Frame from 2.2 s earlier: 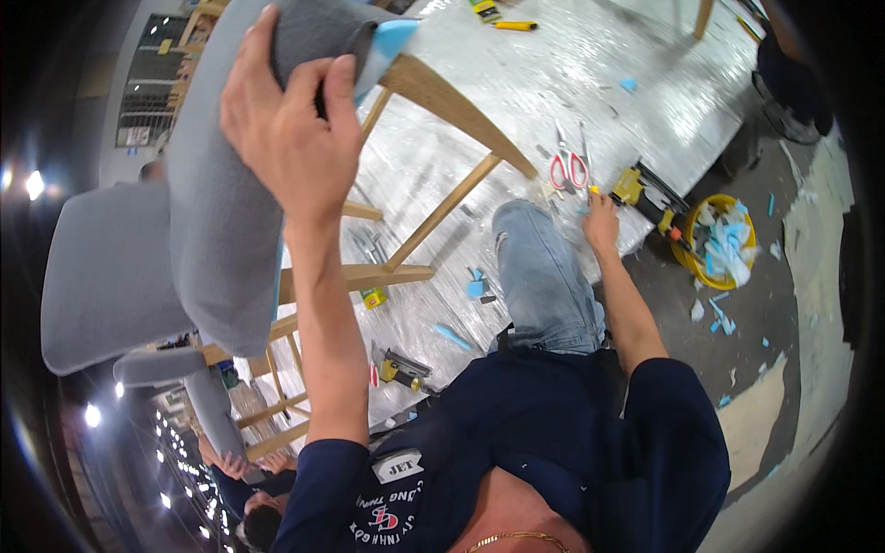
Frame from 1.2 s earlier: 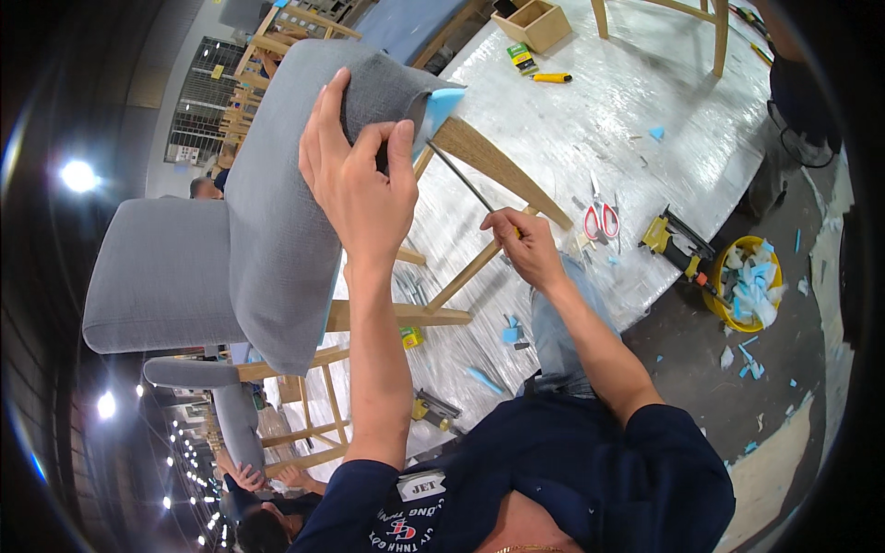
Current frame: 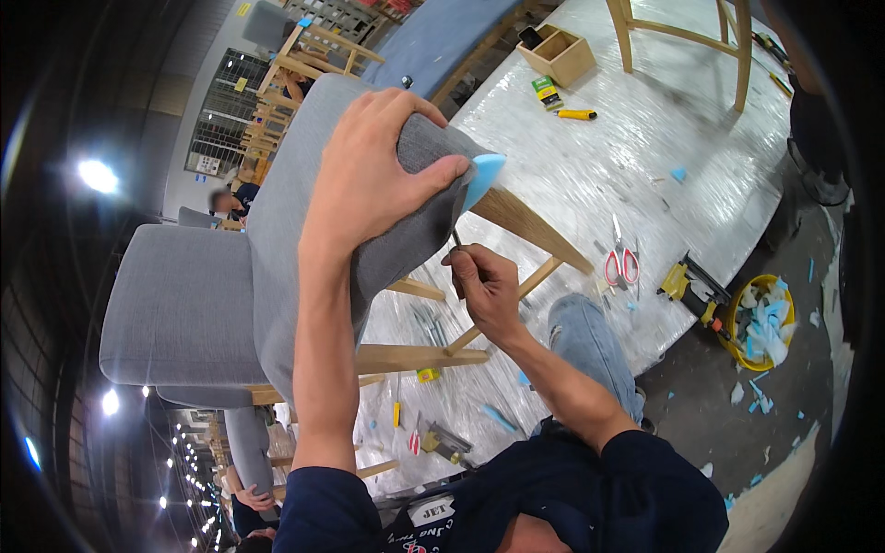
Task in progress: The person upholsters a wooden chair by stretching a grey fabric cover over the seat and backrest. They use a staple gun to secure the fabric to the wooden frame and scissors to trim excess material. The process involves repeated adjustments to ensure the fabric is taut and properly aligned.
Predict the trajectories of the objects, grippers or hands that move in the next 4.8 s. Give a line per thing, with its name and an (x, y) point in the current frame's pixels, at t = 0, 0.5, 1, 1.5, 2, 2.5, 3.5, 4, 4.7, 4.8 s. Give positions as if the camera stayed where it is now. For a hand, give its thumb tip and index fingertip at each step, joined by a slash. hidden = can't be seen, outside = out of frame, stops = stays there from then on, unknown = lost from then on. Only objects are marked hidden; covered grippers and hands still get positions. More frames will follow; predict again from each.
wooden chair with grey fabric cover: (325, 242) (332, 241) (327, 236) (326, 234) (328, 233) (324, 230) (352, 247) (325, 212) (301, 244) (302, 249)
long yellow-handled screwdriver: (459, 249) (440, 270) (449, 264) (433, 291) (425, 296) (622, 248) (608, 306) (608, 306) hidden hidden
left hand: (457, 162)/(430, 119) (460, 159)/(426, 117) (460, 154)/(426, 118) (460, 154)/(425, 117) (463, 154)/(429, 118) (335, 258)/(302, 223) (333, 322)/(316, 306) (270, 241)/(266, 229) (341, 286)/(373, 304) (347, 291)/(378, 302)
right hand: (454, 256)/(444, 265) (438, 261)/(423, 272) (443, 255)/(431, 269) (429, 257)/(410, 282) (427, 259)/(412, 285) (619, 253)/(612, 259) (556, 128)/(553, 124) (466, 193)/(458, 164) (375, 276)/(396, 296) (372, 277)/(395, 294)

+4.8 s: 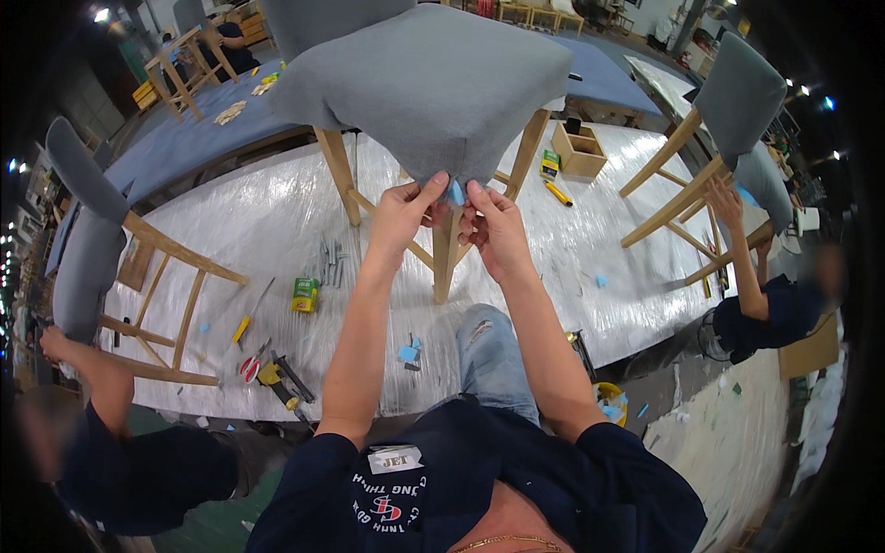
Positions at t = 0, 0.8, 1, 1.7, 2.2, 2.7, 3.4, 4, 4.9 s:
wooden chair with grey fabric cover: (431, 108) (430, 114) (426, 119) (424, 112) (420, 156) (437, 105) (419, 107) (423, 148) (439, 111)
left hand: (442, 173)/(440, 202) (435, 179)/(439, 188) (438, 184)/(443, 206) (463, 177)/(464, 180) (458, 181)/(458, 174) (450, 192)/(441, 177) (448, 185)/(443, 165) (460, 177)/(463, 171) (452, 182)/(457, 183)
right hand: (478, 181)/(469, 207) (473, 184)/(461, 219) (473, 190)/(460, 225) (466, 194)/(472, 227) (412, 142)/(430, 73) (335, 116)/(339, 74) (391, 126)/(394, 94) (401, 144)/(387, 59) (491, 193)/(478, 211)

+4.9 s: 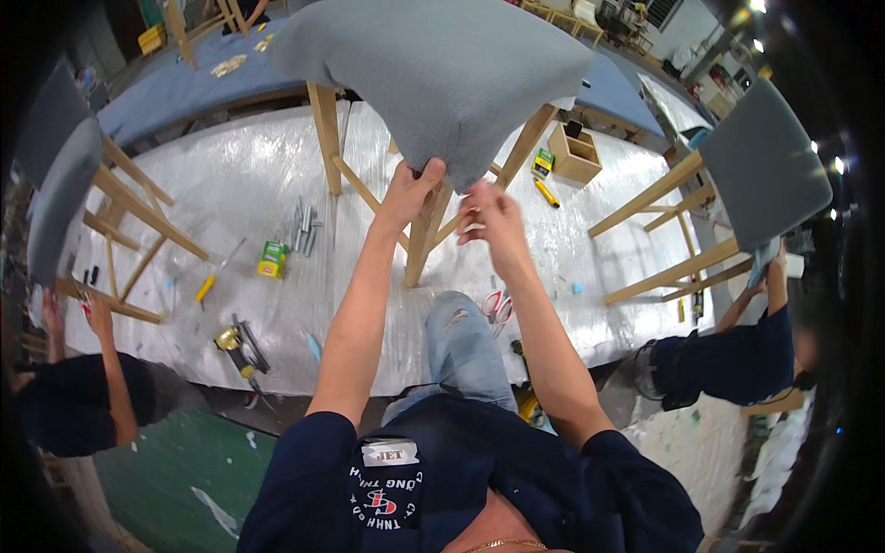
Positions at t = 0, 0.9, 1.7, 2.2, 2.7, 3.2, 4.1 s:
wooden chair with grey fabric cover: (440, 86) (432, 103) (437, 89) (421, 95) (426, 94) (452, 79) (421, 111)
left hand: (441, 163)/(446, 165) (422, 167)/(438, 184) (440, 164)/(435, 173) (415, 163)/(414, 156) (406, 159)/(406, 162) (367, 156)/(372, 140) (370, 180)/(397, 164)
right hand: (482, 180)/(464, 197) (459, 178)/(442, 225) (450, 173)/(436, 218) (445, 172)/(426, 220) (444, 172)/(420, 214) (513, 293)/(512, 297) (475, 324)/(479, 318)

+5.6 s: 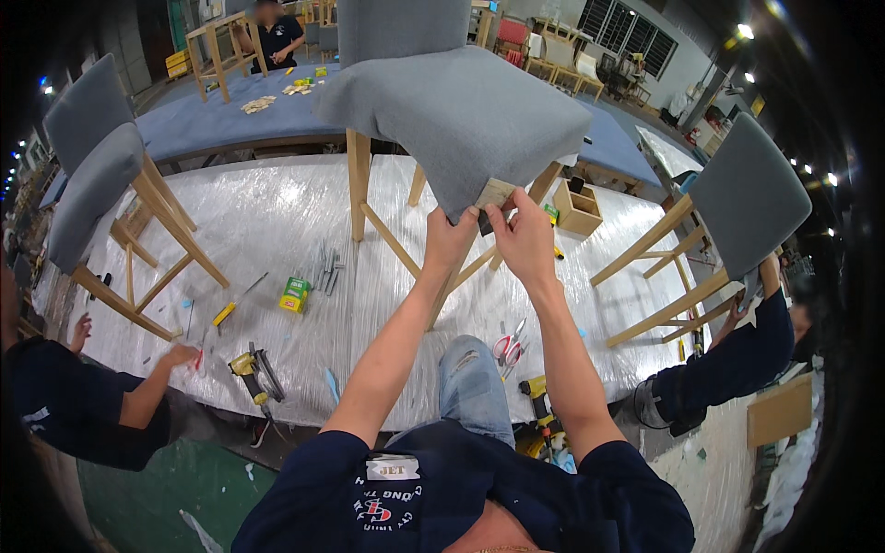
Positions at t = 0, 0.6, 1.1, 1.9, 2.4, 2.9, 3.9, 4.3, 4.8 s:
wooden chair with grey fabric cover: (454, 124) (464, 125) (453, 135) (464, 133) (465, 128) (464, 126) (491, 134) (480, 128) (483, 132)
yellow and black pneumatic staple gun: (541, 402) (541, 402) (541, 402) (539, 388) (568, 278) (541, 231) (538, 257) (522, 234) (526, 234)
small beige cardboard piece: (495, 195) (505, 214) (510, 280) (512, 335) stops
left hand: (477, 204)/(475, 203) (467, 207)/(464, 211) (436, 212)/(420, 197) (443, 210)/(432, 194) (469, 205)/(467, 206) (472, 204)/(470, 204) (528, 221)/(524, 214) (511, 224)/(510, 216) (510, 223)/(503, 205)
right hand: (491, 207)/(504, 208) (500, 229)/(507, 228) (500, 345)/(495, 344) (532, 395)/(551, 391) (552, 281)/(554, 287) (519, 241)/(520, 239) (513, 290)/(531, 247) (480, 262)/(520, 226) (482, 261)/(510, 227)

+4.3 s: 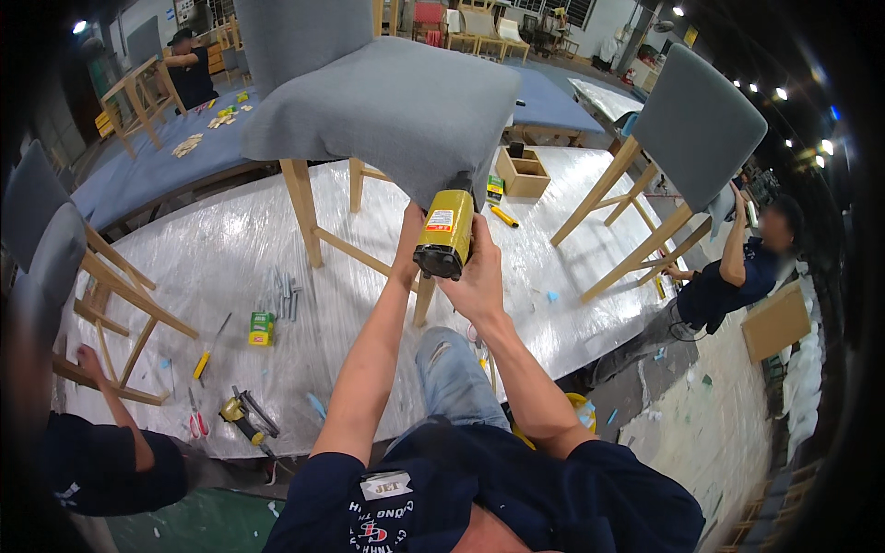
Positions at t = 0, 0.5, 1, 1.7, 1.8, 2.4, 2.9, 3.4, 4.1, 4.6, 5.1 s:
wooden chair with grey fabric cover: (394, 122) (398, 125) (396, 125) (429, 113) (434, 107) (418, 113) (417, 115) (417, 136) (433, 124) (388, 130) (385, 118)
yellow and black pneumatic staple gun: (447, 229) (450, 228) (515, 298) (520, 372) stops
left hand: (446, 212)/(445, 203) (446, 212)/(436, 194) (451, 204)/(441, 194) (479, 182)/(466, 131) (479, 180)/(467, 131) (472, 179)/(463, 135) (458, 183)/(456, 140) (445, 230)/(450, 195) (444, 200)/(438, 197) (441, 146)/(431, 137) (410, 122)/(403, 110)
right hand: (416, 264)/(451, 216) (419, 261)/(442, 219) (492, 312)/(504, 296) (508, 375)/(529, 366) (508, 376)/(528, 367) (489, 367)/(500, 356) (476, 395)/(477, 394) (496, 290)/(500, 279) (490, 194)/(493, 187) (522, 131)/(519, 123) (519, 118)/(507, 109)

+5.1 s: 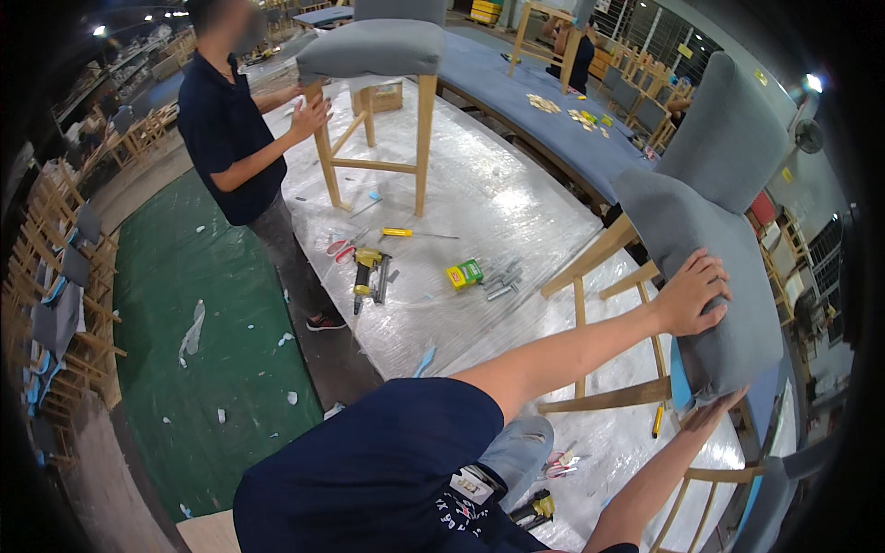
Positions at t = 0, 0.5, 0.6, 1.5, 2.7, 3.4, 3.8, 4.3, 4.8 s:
wooden chair with grey fabric cover: (698, 276) (687, 292) (685, 279) (720, 346) (694, 330) (703, 372) (709, 384) (705, 387) (702, 387)
red and white scissors: (560, 463) (560, 463) (560, 463) (560, 463) (563, 457) (540, 472) (541, 475) (537, 475) (597, 460)
left hand: (719, 311)/(723, 297) (653, 256)/(662, 263) (641, 239)/(652, 245) (737, 281)/(740, 288) (704, 257)/(716, 274) (664, 387)/(673, 389) (681, 390)/(685, 389) (701, 381)/(702, 369) (664, 393)/(670, 377)
right hand: (748, 374)/(749, 358) (737, 391)/(730, 368) (733, 380)/(725, 356) (602, 464)/(595, 462) (546, 452)/(557, 459) (542, 465)/(539, 464) (540, 466)/(539, 464) (534, 463)/(534, 462) (582, 451)/(595, 439)

